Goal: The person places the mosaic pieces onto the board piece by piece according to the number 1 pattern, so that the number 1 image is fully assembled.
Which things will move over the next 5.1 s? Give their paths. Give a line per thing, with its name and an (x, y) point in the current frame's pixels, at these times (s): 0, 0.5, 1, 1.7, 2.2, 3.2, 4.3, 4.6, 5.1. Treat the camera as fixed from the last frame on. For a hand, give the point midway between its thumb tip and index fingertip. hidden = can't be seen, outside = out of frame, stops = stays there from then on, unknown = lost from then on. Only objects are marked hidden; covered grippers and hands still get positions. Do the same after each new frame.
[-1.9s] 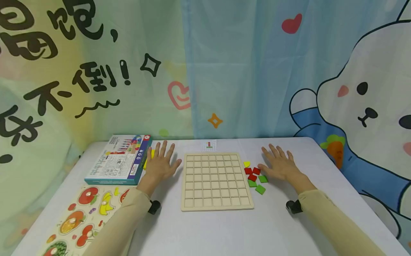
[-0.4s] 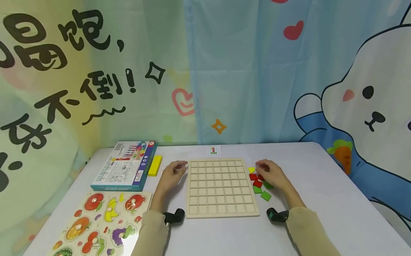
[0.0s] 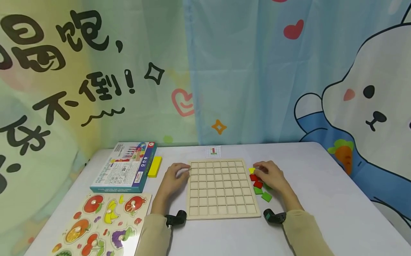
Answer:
small yellow mosaic tile: (252, 171) (252, 171) (252, 171) (253, 163) (240, 168) (218, 170) (210, 172) stops
right hand: (258, 167) (257, 168) (258, 168) (256, 162) (244, 162) (224, 165) (215, 167) (215, 168) (219, 165)

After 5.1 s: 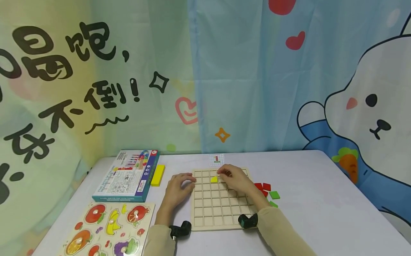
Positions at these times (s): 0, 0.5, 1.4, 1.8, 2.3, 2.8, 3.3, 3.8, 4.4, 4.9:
red square mosaic tile: (259, 186) (259, 186) (259, 186) (258, 185) (258, 185) (258, 184) (253, 181) (248, 178) (237, 175) (227, 177)
right hand: (223, 173) (239, 172) (259, 180) (260, 183) (261, 182) (261, 180) (257, 176) (252, 174) (240, 170) (232, 171)

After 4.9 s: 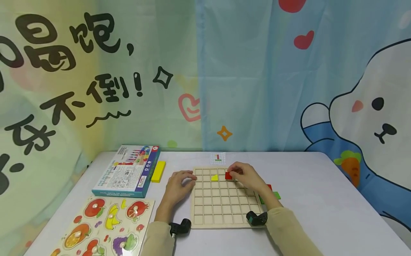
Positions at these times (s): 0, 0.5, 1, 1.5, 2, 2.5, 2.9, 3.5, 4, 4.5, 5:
red square mosaic tile: (270, 187) (270, 187) (270, 187) (270, 187) (270, 187) (270, 187) (270, 187) (270, 187) (267, 186) (269, 183) (254, 179)
right hand: (233, 171) (228, 171) (226, 172) (226, 173) (229, 170) (241, 171) (254, 173) (267, 181) (270, 186) (270, 183) (256, 179)

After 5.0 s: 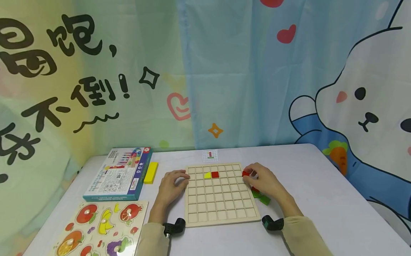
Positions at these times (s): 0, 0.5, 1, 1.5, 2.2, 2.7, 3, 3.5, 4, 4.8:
red square mosaic tile: (246, 174) (234, 177) (228, 178) (223, 178) (217, 178) stops
right hand: (248, 174) (236, 176) (230, 177) (225, 176) (219, 178) (219, 179) (219, 179) (221, 179) (230, 176) (248, 176)

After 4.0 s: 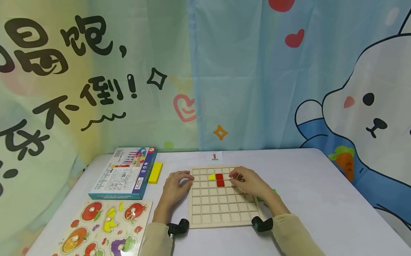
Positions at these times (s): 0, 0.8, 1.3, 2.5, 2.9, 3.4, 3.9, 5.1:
red square mosaic tile: (261, 191) (261, 191) (259, 190) (260, 183) (250, 186) (244, 187) (236, 186) (222, 190)
right hand: (235, 178) (252, 179) (261, 185) (259, 183) (253, 182) (248, 182) (240, 182) (227, 185)

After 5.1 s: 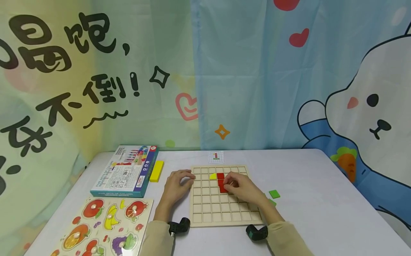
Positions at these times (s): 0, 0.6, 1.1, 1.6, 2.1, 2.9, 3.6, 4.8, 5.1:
green square mosaic tile: (274, 194) (274, 194) (274, 194) (274, 194) (274, 194) (274, 194) (273, 189) (254, 189) (250, 189)
right hand: (229, 184) (229, 187) (232, 188) (252, 180) (273, 187) (276, 192) (275, 189) (257, 190) (253, 190)

